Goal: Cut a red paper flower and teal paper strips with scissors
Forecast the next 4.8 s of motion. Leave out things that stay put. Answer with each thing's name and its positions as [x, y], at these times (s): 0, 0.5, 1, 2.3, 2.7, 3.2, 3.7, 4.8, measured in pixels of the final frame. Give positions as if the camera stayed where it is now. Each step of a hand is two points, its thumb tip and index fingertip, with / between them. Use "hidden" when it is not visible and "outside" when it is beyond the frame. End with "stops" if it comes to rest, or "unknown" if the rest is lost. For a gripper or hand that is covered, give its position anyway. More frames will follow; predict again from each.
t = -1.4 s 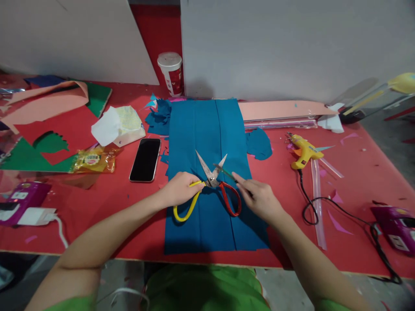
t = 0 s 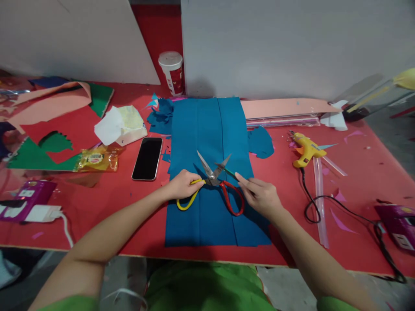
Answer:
scissors with red and yellow handles: [213, 180] [213, 181] [212, 186] [217, 210] [218, 194] [218, 194] [223, 186] [246, 184]
green craft knife: [230, 174] [228, 176] [255, 155] [238, 165] [277, 158] [278, 165] stops
left hand: [204, 182]/[192, 189] [205, 183]/[193, 189] [203, 188]/[197, 194] [205, 210]/[203, 214] [208, 198]/[204, 204] [210, 197]/[206, 203] [214, 191]/[214, 198] [195, 169]/[201, 169]
right hand: [243, 181]/[235, 172] [242, 182]/[233, 173] [260, 167]/[257, 162] [245, 174]/[240, 171] [278, 170]/[277, 158] [265, 216]/[216, 202] [251, 207]/[216, 197] [249, 196]/[234, 202]

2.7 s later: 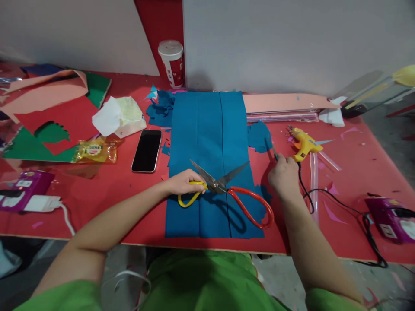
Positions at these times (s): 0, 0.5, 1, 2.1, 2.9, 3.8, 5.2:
scissors with red and yellow handles: [217, 187] [217, 186] [222, 177] [244, 176] [248, 170] [245, 164] [270, 134]
left hand: [207, 190]/[203, 195] [209, 189]/[205, 194] [213, 182]/[213, 190] [194, 161]/[200, 161] [181, 151]/[184, 143] [184, 148]/[187, 135] [181, 137]/[177, 121]
right hand: [275, 164]/[274, 153] [262, 205]/[215, 193] [249, 197]/[215, 188] [247, 187]/[232, 193] [245, 183]/[234, 185] [250, 188]/[229, 169] [264, 134]/[253, 143]

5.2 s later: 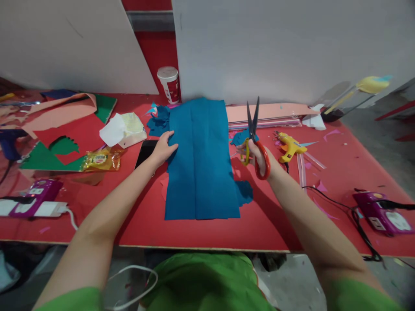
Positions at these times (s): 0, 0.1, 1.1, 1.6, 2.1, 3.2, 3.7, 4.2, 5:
scissors with red and yellow handles: [253, 138] [247, 131] [239, 99] [242, 110] [239, 168] [243, 197] [259, 246] [254, 251] [240, 243]
large teal paper sheet: [201, 157] [200, 157] [220, 158] [218, 160] [215, 161] [216, 163] [219, 162] stops
left hand: [178, 145]/[174, 132] [177, 144]/[174, 131] [180, 142]/[181, 130] [183, 148]/[185, 138] [186, 136]/[188, 122] [200, 186]/[207, 178] [205, 203]/[210, 191] [209, 201]/[209, 187] [208, 203]/[207, 182]
right hand: [247, 138]/[241, 147] [240, 129]/[237, 140] [228, 105]/[236, 110] [232, 116]/[237, 120] [242, 171]/[238, 182] [255, 194]/[240, 216] [264, 247]/[272, 280] [259, 248]/[260, 284] [247, 242]/[242, 272]

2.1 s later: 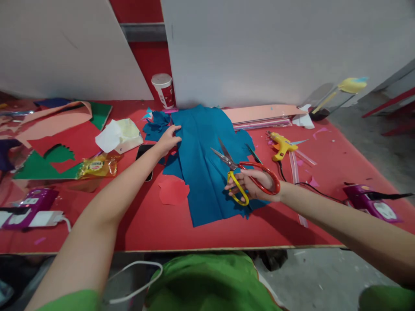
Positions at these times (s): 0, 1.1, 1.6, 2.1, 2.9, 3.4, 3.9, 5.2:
scissors with red and yellow handles: [233, 168] [239, 196] [256, 243] [252, 249] [238, 241] [235, 240] [232, 238] [229, 236]
left hand: [182, 140]/[183, 126] [197, 188]/[203, 179] [202, 204]/[207, 192] [207, 201]/[206, 188] [206, 204]/[204, 183] [200, 204]/[202, 182] [199, 206]/[201, 183] [196, 207]/[199, 184]
right hand: [237, 171]/[233, 182] [250, 192]/[237, 215] [260, 242]/[270, 275] [256, 244]/[259, 280] [245, 239]/[242, 270] [241, 240]/[236, 268] [239, 238]/[233, 263] [232, 239]/[231, 262]

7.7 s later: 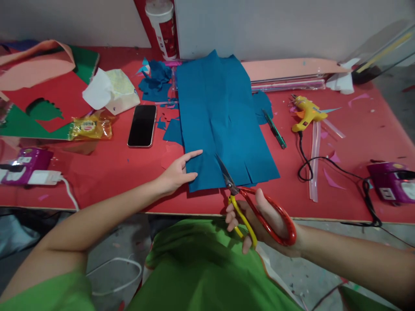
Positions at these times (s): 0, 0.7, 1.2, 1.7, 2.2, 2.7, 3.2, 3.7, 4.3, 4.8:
left hand: [202, 173]/[203, 151] [203, 179]/[205, 155] [205, 180]/[206, 156] [205, 181]/[206, 158] [205, 182]/[206, 158] [205, 183]/[206, 160] [204, 182]/[205, 159] [203, 183]/[204, 159] [200, 178]/[200, 154] [201, 182]/[202, 156]
right hand: [253, 186]/[229, 213] [245, 180]/[235, 210] [243, 179]/[235, 209] [239, 181]/[235, 210] [237, 185]/[236, 211] [239, 185]/[236, 212] [234, 191]/[232, 214] [241, 200]/[226, 215] [253, 198]/[231, 217] [250, 182]/[230, 209]

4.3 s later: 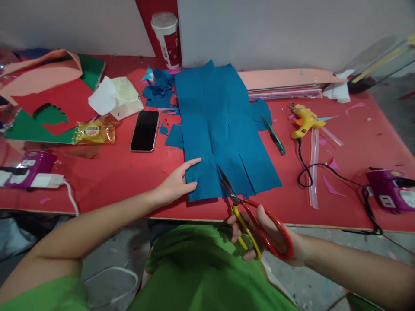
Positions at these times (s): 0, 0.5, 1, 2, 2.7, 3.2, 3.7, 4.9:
scissors with red and yellow handles: [235, 200] [234, 190] [227, 175] [224, 174] [227, 171] [228, 171] [230, 176] [228, 171]
left hand: [202, 183]/[202, 159] [202, 188]/[203, 161] [204, 187]/[204, 162] [205, 189]/[205, 166] [202, 185]/[204, 164] [202, 186]/[205, 164] [201, 172]/[201, 153] [200, 156]/[197, 138]
right hand: [254, 204]/[232, 223] [251, 188]/[231, 215] [245, 169]/[226, 198] [227, 175]/[224, 197] [229, 173]/[229, 195] [231, 171]/[231, 194] [228, 184]/[228, 203] [247, 165]/[224, 195]

